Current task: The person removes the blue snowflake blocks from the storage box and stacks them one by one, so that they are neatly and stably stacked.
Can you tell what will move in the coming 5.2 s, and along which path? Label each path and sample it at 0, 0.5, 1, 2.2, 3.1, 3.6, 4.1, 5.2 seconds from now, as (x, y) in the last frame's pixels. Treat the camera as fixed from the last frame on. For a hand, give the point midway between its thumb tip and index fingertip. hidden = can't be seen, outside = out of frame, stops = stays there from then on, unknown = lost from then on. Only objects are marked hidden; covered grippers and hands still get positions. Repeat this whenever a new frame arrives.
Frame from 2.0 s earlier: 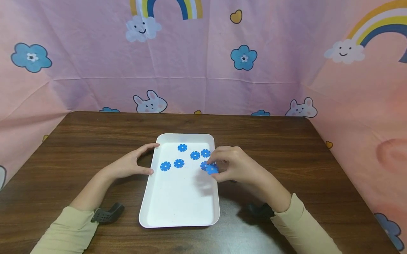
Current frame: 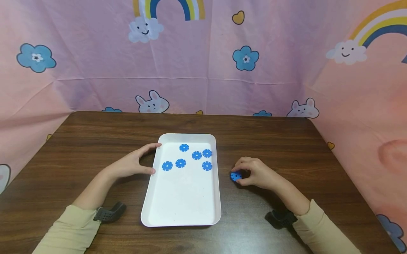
right hand: (227, 177) (227, 177) (226, 170) (186, 153) (164, 159) (160, 163) (160, 166) (163, 160)

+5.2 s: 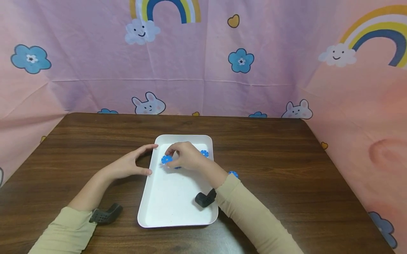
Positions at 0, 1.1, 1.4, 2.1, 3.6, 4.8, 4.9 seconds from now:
blue snowflake block: (167, 160) (183, 151) (191, 155) (217, 166) (234, 175) stops
right hand: (159, 161) (176, 153) (184, 157) (209, 166) (227, 176) stops

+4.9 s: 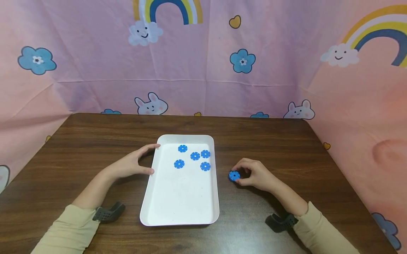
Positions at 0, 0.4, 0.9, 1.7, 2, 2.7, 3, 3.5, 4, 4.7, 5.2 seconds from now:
blue snowflake block: (179, 164) (179, 164) (179, 164) (179, 164) (179, 164) (179, 164) (179, 164) (179, 164) (179, 165) (177, 162) (182, 153)
right hand: (227, 177) (227, 177) (228, 171) (200, 150) (185, 149) (171, 154) (170, 160) (170, 164) (170, 166) (169, 163) (174, 155)

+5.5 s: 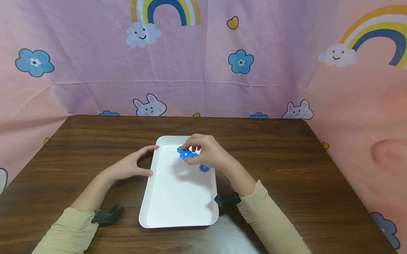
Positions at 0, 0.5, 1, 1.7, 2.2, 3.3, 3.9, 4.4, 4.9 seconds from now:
blue snowflake block: (186, 155) (201, 159) (218, 166) (231, 172) (235, 176) stops
right hand: (177, 155) (192, 161) (209, 168) (222, 174) (226, 177) stops

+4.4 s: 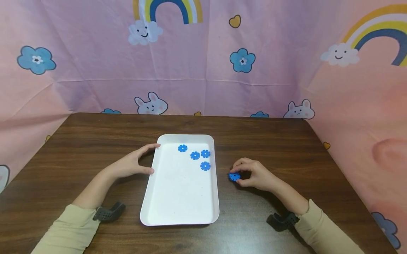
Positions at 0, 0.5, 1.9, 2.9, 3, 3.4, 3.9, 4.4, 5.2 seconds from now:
right hand: (226, 178) (226, 178) (202, 148) (177, 143) (176, 144) (174, 146) (173, 148) stops

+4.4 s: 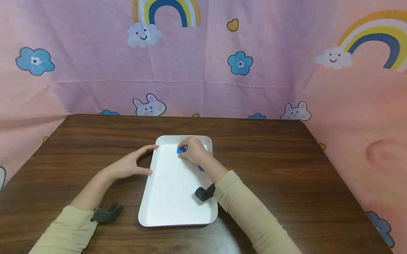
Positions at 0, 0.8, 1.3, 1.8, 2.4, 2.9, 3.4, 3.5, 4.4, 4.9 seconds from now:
blue snowflake block: (181, 150) (181, 150) (179, 145) (186, 139) (211, 145) (221, 158) (230, 167) (232, 169) (233, 175) (232, 176)
right hand: (171, 151) (171, 151) (170, 145) (175, 140) (200, 145) (212, 158) (220, 168) (222, 169) (224, 176) (223, 177)

